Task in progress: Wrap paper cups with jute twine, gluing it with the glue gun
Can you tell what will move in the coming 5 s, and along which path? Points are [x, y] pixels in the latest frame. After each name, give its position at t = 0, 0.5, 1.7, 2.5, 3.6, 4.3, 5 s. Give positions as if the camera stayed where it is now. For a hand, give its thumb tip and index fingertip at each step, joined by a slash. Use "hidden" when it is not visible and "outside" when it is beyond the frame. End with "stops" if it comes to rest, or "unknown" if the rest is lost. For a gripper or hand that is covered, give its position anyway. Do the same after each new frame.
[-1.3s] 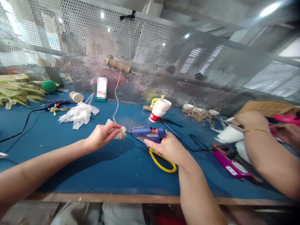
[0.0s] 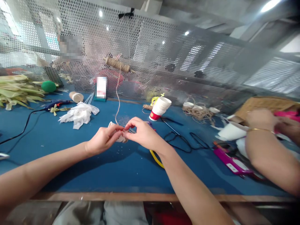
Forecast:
strand of jute twine: [119, 106] [130, 108] [129, 108] [126, 106] stops
left hand: [120, 133]/[123, 130] [119, 129]/[121, 124] [119, 132]/[124, 126] [116, 129]/[121, 123] [122, 132]/[123, 123] [123, 123]/[124, 119] [125, 131]/[124, 123]
right hand: [122, 133]/[125, 131] [128, 128]/[130, 127] [128, 127]/[128, 124] [128, 129]/[124, 124] [130, 128]/[123, 125] stops

